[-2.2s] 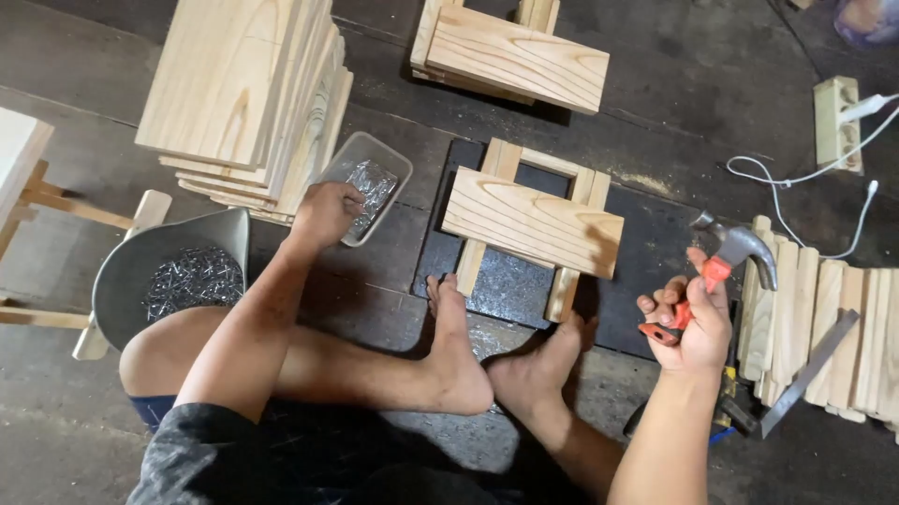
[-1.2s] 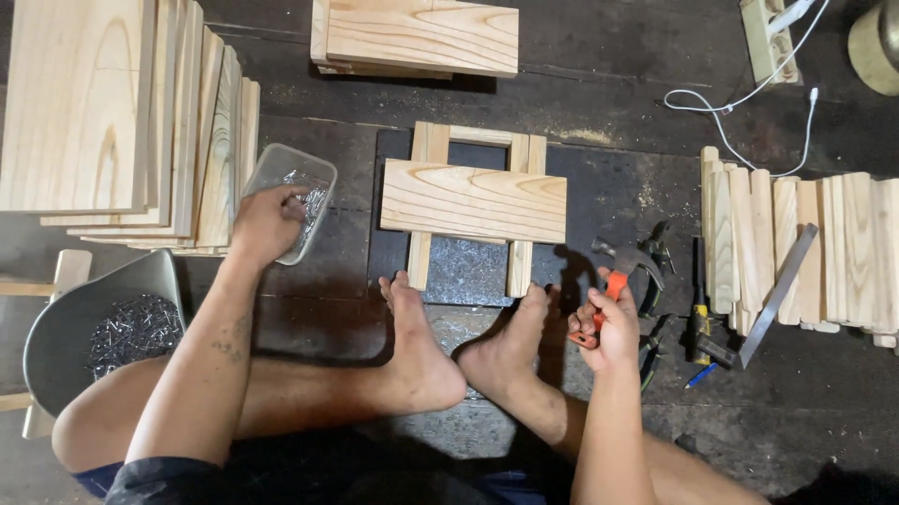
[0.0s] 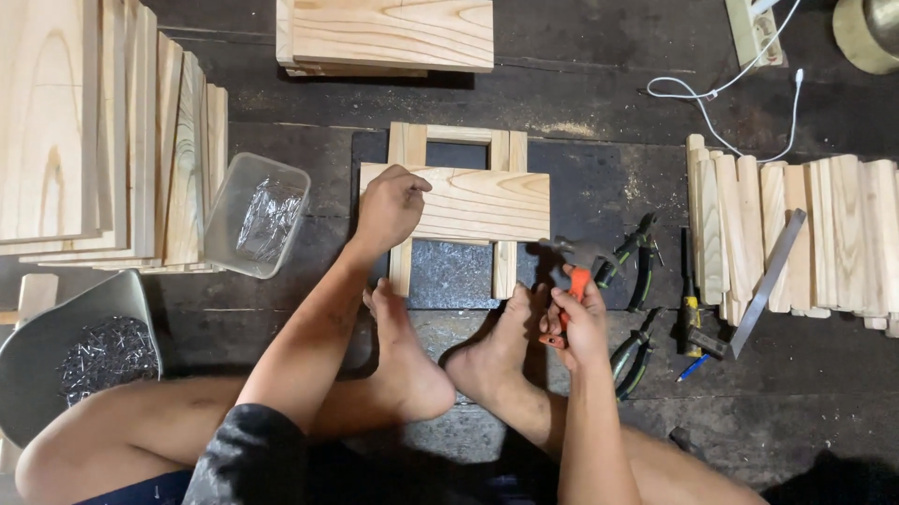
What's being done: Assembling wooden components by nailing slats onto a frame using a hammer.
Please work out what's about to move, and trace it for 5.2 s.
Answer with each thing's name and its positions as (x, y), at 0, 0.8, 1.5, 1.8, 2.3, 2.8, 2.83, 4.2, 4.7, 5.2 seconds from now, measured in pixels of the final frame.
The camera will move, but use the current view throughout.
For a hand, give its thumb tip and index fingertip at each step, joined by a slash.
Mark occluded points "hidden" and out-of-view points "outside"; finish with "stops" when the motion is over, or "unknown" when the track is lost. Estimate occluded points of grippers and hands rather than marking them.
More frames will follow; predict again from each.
claw hammer with orange handle: (579, 281) (565, 286) (551, 287) (546, 257) (520, 258) (524, 253) (528, 254) (527, 252) (528, 245) (533, 251)
left hand: (415, 195)/(427, 191) (495, 227)/(500, 218) (491, 235)/(494, 219) (491, 238)/(492, 218) (485, 238)/(492, 220) (478, 233)/(496, 207) stops
right hand: (557, 293)/(568, 270) (542, 300)/(555, 278) (533, 301)/(553, 280) (525, 279)/(543, 261) (508, 280)/(519, 259) (509, 275)/(519, 253) (512, 274)/(522, 252) (519, 279)/(526, 259) (520, 271)/(530, 250) (528, 278)/(538, 246)

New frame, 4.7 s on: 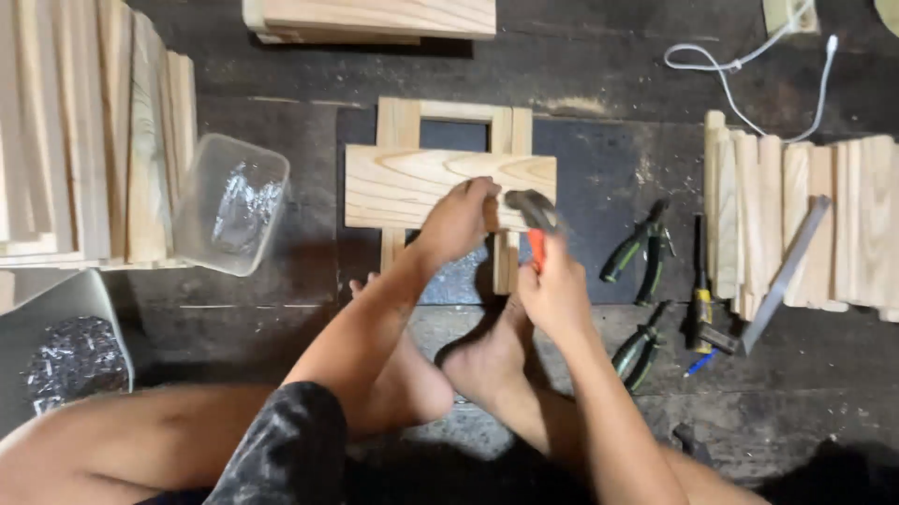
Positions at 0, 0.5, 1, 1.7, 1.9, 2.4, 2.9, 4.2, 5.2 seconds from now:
claw hammer with orange handle: (535, 238) (541, 245) (530, 251) (545, 265) (568, 285) (556, 280) (542, 287) (443, 245) (461, 242)
left hand: (485, 225)/(497, 186) (489, 223)/(495, 192) (491, 229)/(496, 195) (483, 225)/(496, 197) (436, 207)/(451, 185) (417, 201)/(413, 197) (420, 207)/(423, 206) (423, 220)/(416, 216) (388, 224)/(408, 204)
right hand: (526, 267)/(537, 244) (534, 274)/(547, 240) (520, 274)/(530, 259) (535, 294)/(544, 276) (552, 312)/(564, 304) (540, 302)/(545, 298) (520, 312)/(530, 308) (436, 273)/(445, 242) (447, 271)/(460, 234)

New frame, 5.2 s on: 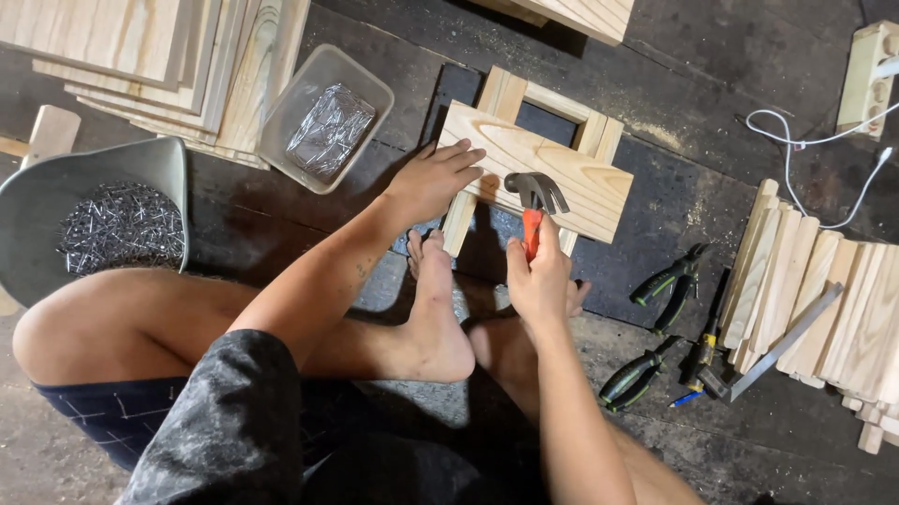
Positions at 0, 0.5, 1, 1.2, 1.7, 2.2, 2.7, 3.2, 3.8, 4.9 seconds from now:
claw hammer with orange handle: (532, 220) (521, 208) (536, 207) (532, 203) (528, 214) (524, 213) (529, 212) (542, 212) (520, 210) (612, 273)
left hand: (453, 184)/(478, 171) (462, 182)/(477, 173) (470, 181)/(466, 183) (467, 185)/(469, 187) (467, 188)/(477, 186) (460, 186)/(469, 188) (457, 189)/(476, 183) (466, 185)/(477, 178) (453, 192)/(475, 176) (322, 156)/(323, 156)
right hand: (513, 243)/(532, 213) (502, 232)/(517, 200) (511, 228)/(530, 204) (516, 231)/(533, 199) (515, 240)/(526, 210) (514, 244)/(525, 213) (521, 240)/(529, 212) (525, 234)/(547, 202) (515, 239)/(523, 219) (592, 287)/(601, 282)

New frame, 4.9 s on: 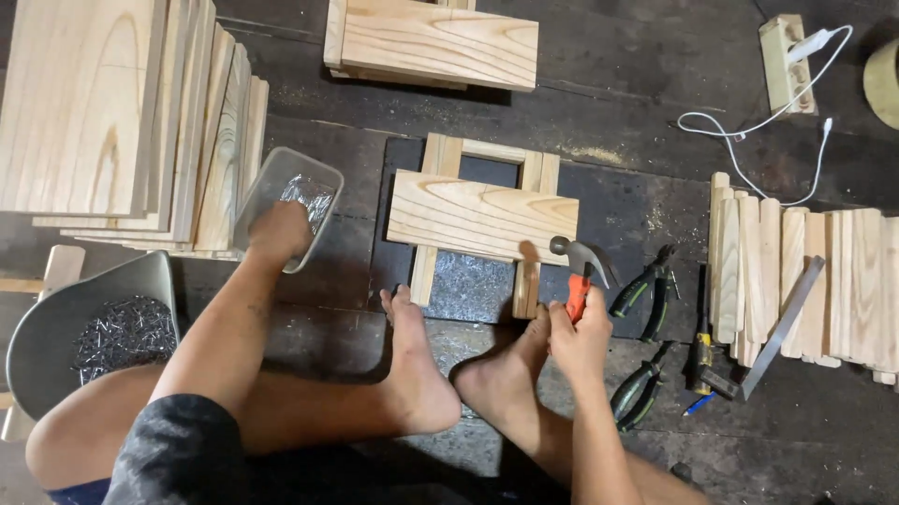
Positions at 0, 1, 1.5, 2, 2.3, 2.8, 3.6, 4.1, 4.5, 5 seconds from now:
claw hammer with orange handle: (577, 285) (586, 298) (581, 298) (578, 293) (577, 278) (552, 237) (564, 237) (555, 235) (548, 240) (603, 262)
small steel nail: hidden (518, 187) (523, 203) (523, 205) (524, 209) (521, 211) hidden hidden hidden hidden
left hand: (297, 234)/(299, 234) (525, 192)/(528, 190) (525, 204)/(523, 206) (526, 208)/(524, 209) (525, 214)/(524, 212) (512, 217)/(521, 214) (457, 170)/(415, 157) (462, 178)/(421, 160) (463, 175)/(422, 157) (505, 213)/(492, 200)
right hand: (561, 302)/(570, 296) (568, 313)/(573, 305) (563, 313)/(572, 299) (559, 310)/(569, 295) (556, 294)/(562, 294) (540, 261)/(551, 235) (546, 252)/(571, 222) (541, 257)/(552, 230) (540, 260)/(550, 233) (583, 282)/(617, 253)

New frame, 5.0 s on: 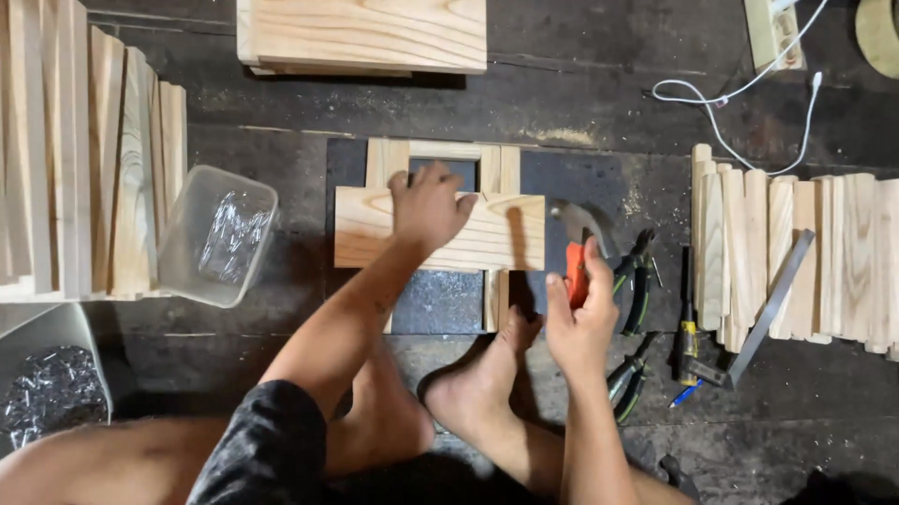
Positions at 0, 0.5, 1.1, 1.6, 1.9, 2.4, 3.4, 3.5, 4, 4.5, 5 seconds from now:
claw hammer with orange handle: (576, 257) (548, 252) (524, 248) (576, 244) (517, 237) (505, 231) (500, 226) (514, 228) (499, 239) (499, 239) (505, 231)
small steel nail: hidden (486, 201) (479, 205) (474, 208) (470, 209) (466, 205) hidden hidden hidden hidden hidden
left hand: (470, 201)/(456, 187) (484, 206)/(487, 197) (484, 221)/(485, 217) (525, 227)/(530, 217) (471, 223)/(474, 213) (466, 210)/(469, 202) (395, 173)/(351, 143) (394, 169)/(351, 141) (395, 173)/(351, 146) (393, 168)/(352, 141) (399, 169)/(358, 141)
right hand: (555, 280)/(590, 245) (531, 276)/(557, 240) (513, 281)/(522, 245) (536, 264)/(548, 227) (501, 270)/(520, 226) (496, 257)/(506, 215) (497, 263)/(499, 223) (502, 258)/(504, 226) stops

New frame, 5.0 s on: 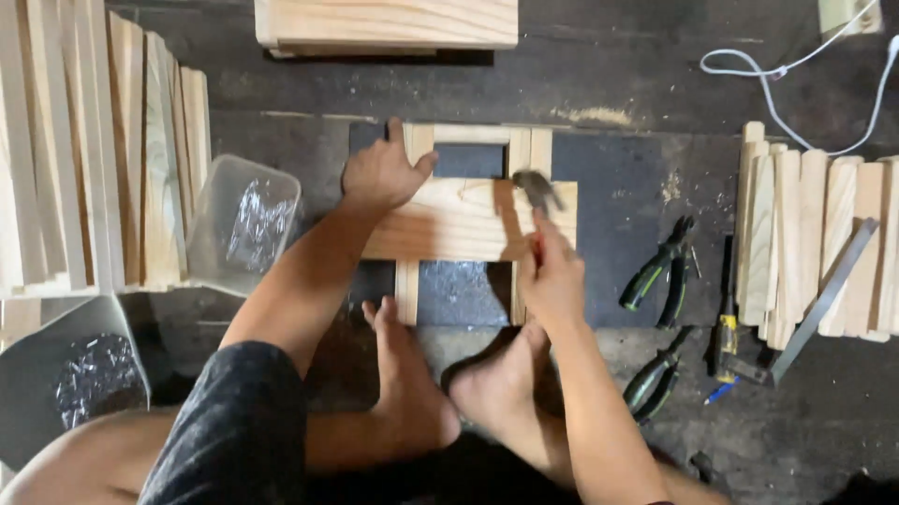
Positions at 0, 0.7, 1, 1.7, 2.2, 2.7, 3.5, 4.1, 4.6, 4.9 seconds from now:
claw hammer with orange handle: (537, 224) (538, 223) (546, 210) (543, 241) (568, 299) (545, 305) (538, 294) (523, 292) stops
left hand: (433, 162)/(393, 133) (440, 154)/(399, 125) (437, 160)/(397, 131) (435, 171)/(394, 141) (263, 199)/(264, 188) (274, 221)/(278, 226) (413, 184)/(418, 179) (419, 191)/(423, 190) (410, 186)/(420, 175) (419, 192)/(431, 182)
right hand: (529, 255)/(534, 225) (529, 252)/(530, 215) (539, 254)/(543, 226) (533, 273)/(540, 234) (554, 330)/(577, 288) (536, 341)/(551, 298) (523, 327)/(548, 281) (510, 324)/(531, 278) (511, 325)/(531, 282) (512, 329)/(530, 287)

